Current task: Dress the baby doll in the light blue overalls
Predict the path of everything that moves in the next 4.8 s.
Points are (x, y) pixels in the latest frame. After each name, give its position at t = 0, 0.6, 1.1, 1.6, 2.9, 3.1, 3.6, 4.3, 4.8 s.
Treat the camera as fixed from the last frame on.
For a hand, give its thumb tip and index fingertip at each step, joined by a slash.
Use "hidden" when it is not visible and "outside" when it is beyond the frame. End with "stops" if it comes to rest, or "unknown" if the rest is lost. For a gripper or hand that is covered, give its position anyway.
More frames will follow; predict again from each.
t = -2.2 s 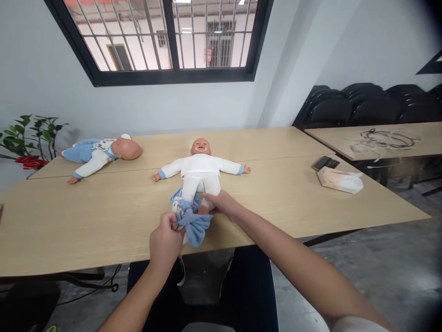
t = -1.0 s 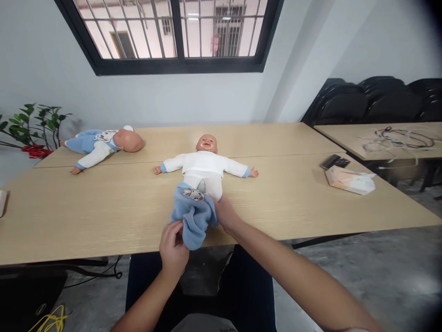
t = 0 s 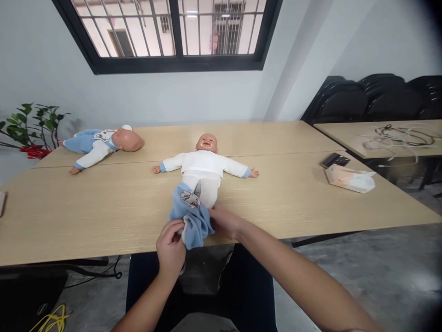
light blue overalls: (192, 215) (191, 211) (193, 208) (193, 207) (206, 194) (207, 196) (210, 196) (216, 193) (216, 196)
left hand: (187, 227)/(187, 227) (198, 229)/(193, 217) (196, 228)/(192, 216) (191, 225)/(192, 219) (219, 236)/(223, 226) (218, 239)/(222, 234) (224, 245)/(230, 236) (190, 184)/(191, 189) (174, 171)/(175, 174)
right hand: (197, 206)/(195, 210) (197, 206)/(193, 208) (201, 203)/(196, 205) (210, 204)/(201, 212) (227, 175)/(227, 168) (225, 224)/(224, 217) (229, 220)/(232, 208) (202, 221)/(208, 198) (216, 223)/(220, 198)

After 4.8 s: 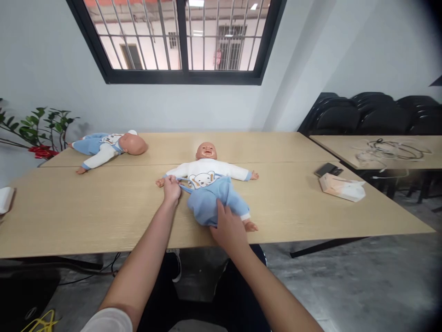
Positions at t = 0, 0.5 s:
left hand: (175, 174)/(176, 176) (193, 204)/(193, 200)
right hand: (213, 224)/(217, 200) (235, 185)/(228, 182)

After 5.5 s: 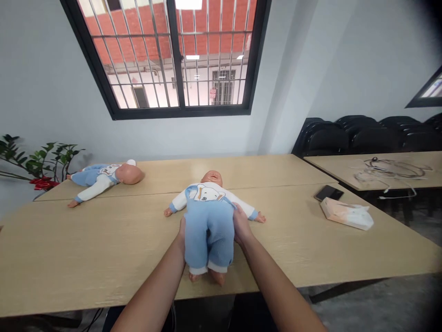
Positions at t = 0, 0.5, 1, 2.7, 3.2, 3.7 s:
light blue overalls: (209, 229) (209, 232) (207, 229) (203, 233) (201, 233) (202, 237)
right hand: (227, 205)/(226, 202) (225, 205)/(225, 206) (224, 208)/(220, 204) (220, 223)/(214, 221) (224, 210)/(222, 207) (224, 210)/(220, 209)

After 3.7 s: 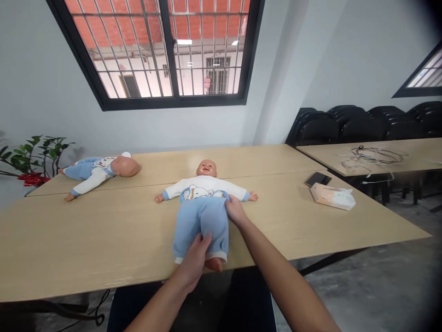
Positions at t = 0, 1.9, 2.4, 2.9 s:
left hand: (212, 231)/(215, 231) (223, 285)/(228, 274) (206, 269)/(200, 255) (193, 260)/(186, 242)
right hand: (222, 197)/(217, 197) (225, 198)/(224, 201) (230, 219)/(229, 215) (212, 216)/(208, 210)

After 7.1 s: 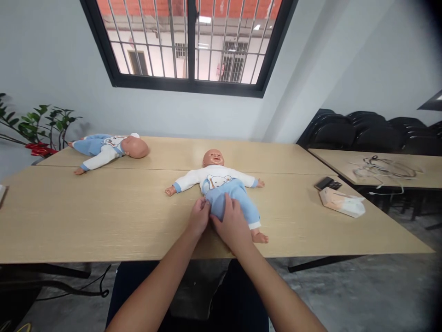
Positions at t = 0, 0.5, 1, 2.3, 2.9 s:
baby doll in white top: (217, 183) (218, 184) (221, 186) (223, 189) (219, 188)
light blue overalls: (228, 201) (226, 207) (231, 207) (230, 213) (227, 218)
left hand: (212, 198)/(211, 200) (206, 203)/(214, 202) (222, 210)/(222, 205) (205, 191)/(208, 191) (201, 191)/(201, 191)
right hand: (212, 215)/(224, 194) (230, 209)/(232, 193) (236, 204)/(234, 193) (215, 227)/(221, 209) (228, 188)/(225, 189)

